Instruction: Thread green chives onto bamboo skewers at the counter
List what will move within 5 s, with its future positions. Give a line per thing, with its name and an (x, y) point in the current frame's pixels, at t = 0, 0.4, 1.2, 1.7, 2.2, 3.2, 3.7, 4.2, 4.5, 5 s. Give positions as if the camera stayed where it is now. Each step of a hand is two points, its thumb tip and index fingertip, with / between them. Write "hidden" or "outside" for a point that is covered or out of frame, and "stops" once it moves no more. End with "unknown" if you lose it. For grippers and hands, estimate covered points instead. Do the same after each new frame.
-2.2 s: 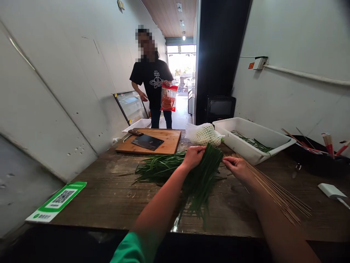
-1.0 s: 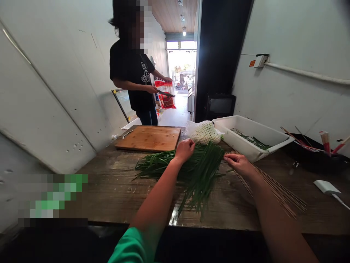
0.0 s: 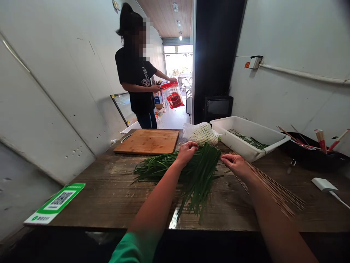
left hand: (197, 146)/(199, 146) (201, 148)/(202, 146) (199, 145)/(200, 144) (197, 144)/(197, 143) (198, 144)/(198, 143) (197, 144)/(198, 143) (198, 144)/(199, 143) (199, 146)/(201, 145) (199, 145)/(201, 145) (192, 155)/(194, 155)

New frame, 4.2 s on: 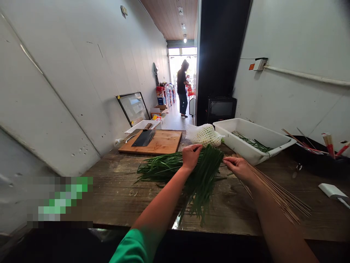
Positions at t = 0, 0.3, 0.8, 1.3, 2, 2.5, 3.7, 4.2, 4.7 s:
left hand: (202, 147)/(203, 146) (202, 146)/(204, 147) (194, 156)/(197, 157) (196, 152)/(199, 151) (200, 145)/(201, 148) (199, 147)/(202, 145) stops

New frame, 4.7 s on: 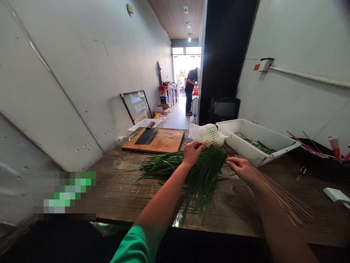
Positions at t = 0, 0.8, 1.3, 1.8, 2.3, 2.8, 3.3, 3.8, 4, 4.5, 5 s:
left hand: (203, 145)/(205, 145) (199, 155)/(201, 154) (201, 150)/(201, 151) (200, 146)/(202, 148) (198, 147)/(199, 147) (198, 146)/(201, 145) (200, 147)/(202, 146) (201, 150)/(201, 148) (201, 150)/(201, 149) (198, 149)/(200, 149) (198, 154)/(200, 155)

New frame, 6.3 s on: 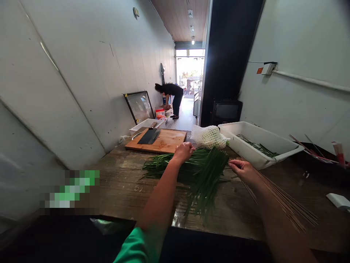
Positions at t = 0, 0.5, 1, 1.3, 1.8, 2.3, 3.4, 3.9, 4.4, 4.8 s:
left hand: (194, 149)/(193, 151) (196, 150)/(202, 148) (203, 148)/(206, 147) (204, 148)/(205, 150) (204, 147)/(205, 149) (204, 147)/(206, 147) (204, 148)/(206, 148) (204, 148)/(207, 147) (204, 148)/(207, 147) (207, 150)/(210, 149)

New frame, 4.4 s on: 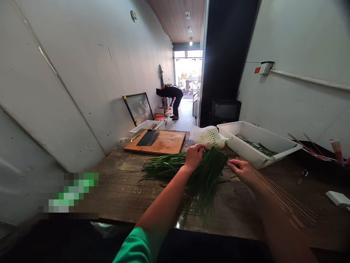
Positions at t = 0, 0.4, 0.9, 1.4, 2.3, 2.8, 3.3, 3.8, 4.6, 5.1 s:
left hand: (203, 148)/(206, 147) (206, 151)/(209, 150) (199, 158)/(200, 158) (198, 157)/(199, 158) (204, 150)/(206, 147) stops

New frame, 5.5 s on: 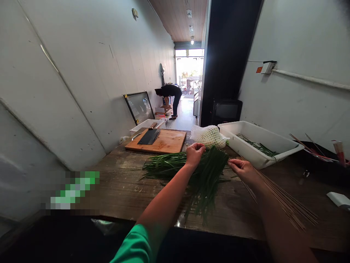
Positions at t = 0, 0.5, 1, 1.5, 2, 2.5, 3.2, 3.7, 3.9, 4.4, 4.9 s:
gathered bunch of green chives: (209, 178) (209, 178) (208, 178) (209, 178) (209, 178) (208, 177) (225, 157) (153, 142) (124, 153) (112, 169) (117, 168)
thin bamboo skewer: (235, 168) (235, 169) (235, 168) (235, 169) (234, 169) (235, 168) (250, 163) (241, 172) (239, 175) stops
left hand: (206, 147)/(205, 147) (207, 148)/(207, 146) (206, 147)/(205, 146) (206, 147)/(206, 146) (206, 148)/(206, 147) (206, 147)/(206, 147) (229, 173)/(227, 175) (157, 152)/(157, 155) (115, 168)/(117, 161) (103, 169)/(111, 165) (113, 173)/(122, 157)
right hand: (227, 163)/(224, 164) (228, 163)/(225, 164) (228, 163)/(225, 164) (228, 163)/(225, 164) (228, 163)/(225, 164) (228, 163)/(225, 164) (244, 154)/(241, 153) (237, 155)/(233, 153) (233, 157)/(228, 157) (229, 160)/(226, 160) (226, 164)/(224, 164)

